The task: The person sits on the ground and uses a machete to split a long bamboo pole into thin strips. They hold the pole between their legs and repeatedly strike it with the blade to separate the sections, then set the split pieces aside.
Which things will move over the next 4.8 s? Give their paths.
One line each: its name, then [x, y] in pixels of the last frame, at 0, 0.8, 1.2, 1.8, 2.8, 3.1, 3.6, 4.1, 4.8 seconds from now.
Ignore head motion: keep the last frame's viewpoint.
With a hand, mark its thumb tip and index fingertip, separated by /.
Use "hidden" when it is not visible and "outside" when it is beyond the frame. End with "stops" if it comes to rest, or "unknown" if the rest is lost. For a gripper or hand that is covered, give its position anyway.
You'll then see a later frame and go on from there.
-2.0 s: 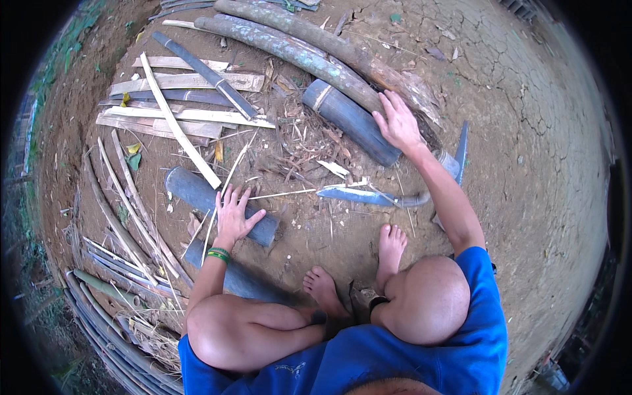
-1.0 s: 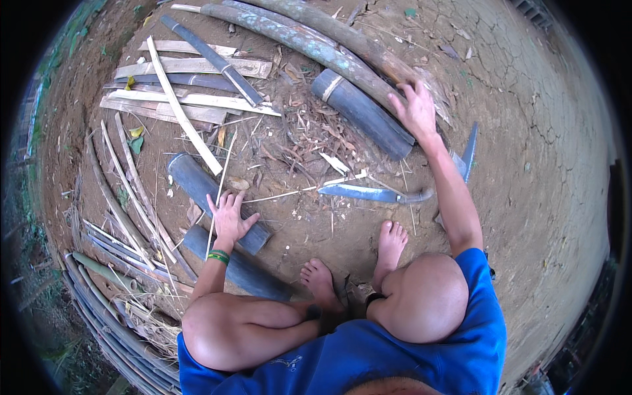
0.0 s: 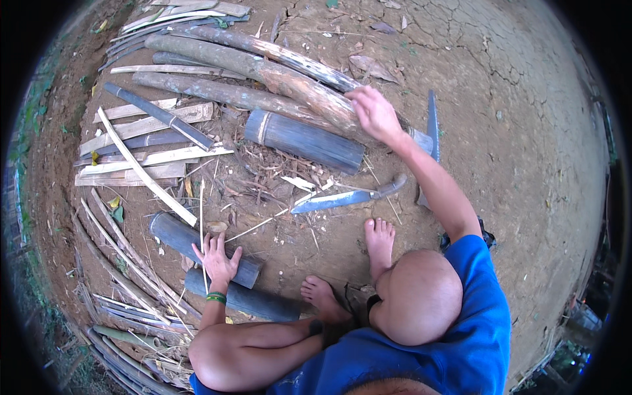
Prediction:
thick log with peeled end: [265, 72] [272, 75] [272, 75] [259, 69] [260, 56] stops
dark pointed log with stripped bark: [276, 53] [287, 41] [290, 44] [253, 43] stops
slender dark log with pale patches: [178, 59] [178, 59] [178, 59] [178, 59] [256, 67] [254, 67] [288, 45] [305, 15] [332, 16]
right hand: [355, 108]/[352, 97] [379, 82]/[379, 66] [374, 84]/[372, 79] [338, 123]/[351, 94] [342, 110]/[353, 96] [341, 111]/[352, 96] [392, 107]/[401, 88] [374, 69]/[375, 56] [333, 130]/[334, 110]

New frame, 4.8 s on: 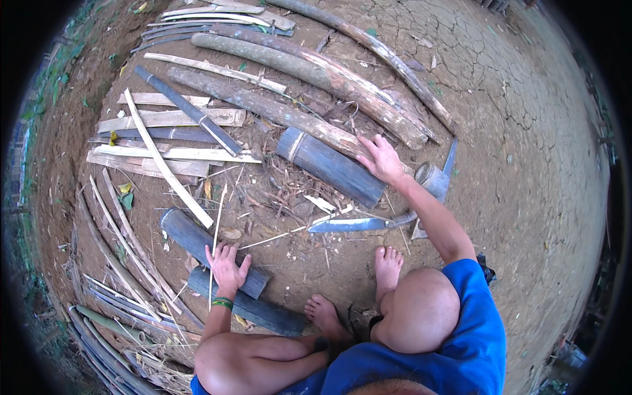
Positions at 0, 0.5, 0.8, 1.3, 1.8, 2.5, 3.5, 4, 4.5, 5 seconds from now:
lichen-spotted pointed log: [276, 112] [276, 112] [276, 112] [276, 112] [276, 112] [276, 108] [281, 120] [257, 147] [229, 165] [233, 178]
thick log with peeled end: [316, 76] [312, 80] [316, 80] [327, 86] stops
gray bamboo tube with pale ring: [330, 166] [330, 166] [330, 166] [330, 166] [325, 173] [258, 210] [258, 210] [249, 200] [152, 232] [166, 243]
right hand: [359, 158]/[362, 138] [384, 140]/[388, 118] [394, 125]/[400, 111] [345, 183]/[352, 157] [343, 208]/[342, 171] [331, 154]/[343, 127] [378, 185]/[383, 165] [378, 212]/[379, 186] [362, 189]/[355, 162] [357, 183]/[361, 164]

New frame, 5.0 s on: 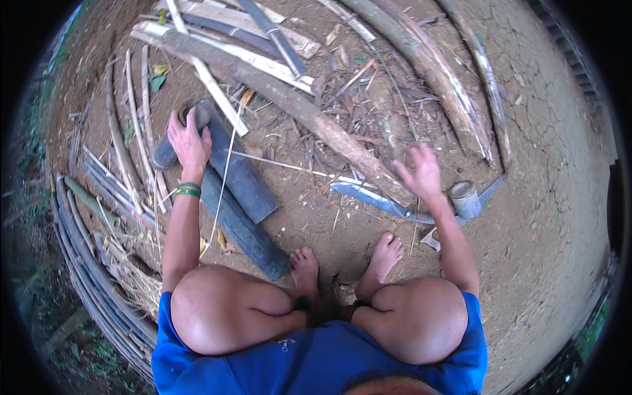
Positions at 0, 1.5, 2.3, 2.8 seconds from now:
lichen-spotted pointed log: [281, 97] [282, 94] [375, 70] [386, 81]
gray bamboo tube with pale ring: [182, 135] [186, 158] stops
left hand: [207, 129]/[195, 108] [275, 213]/[254, 183] [269, 218]/[236, 197] [237, 226]/[212, 222]
right hand: [401, 163]/[414, 148] [368, 186]/[385, 159] [423, 148]/[434, 135] [419, 220]/[423, 203]

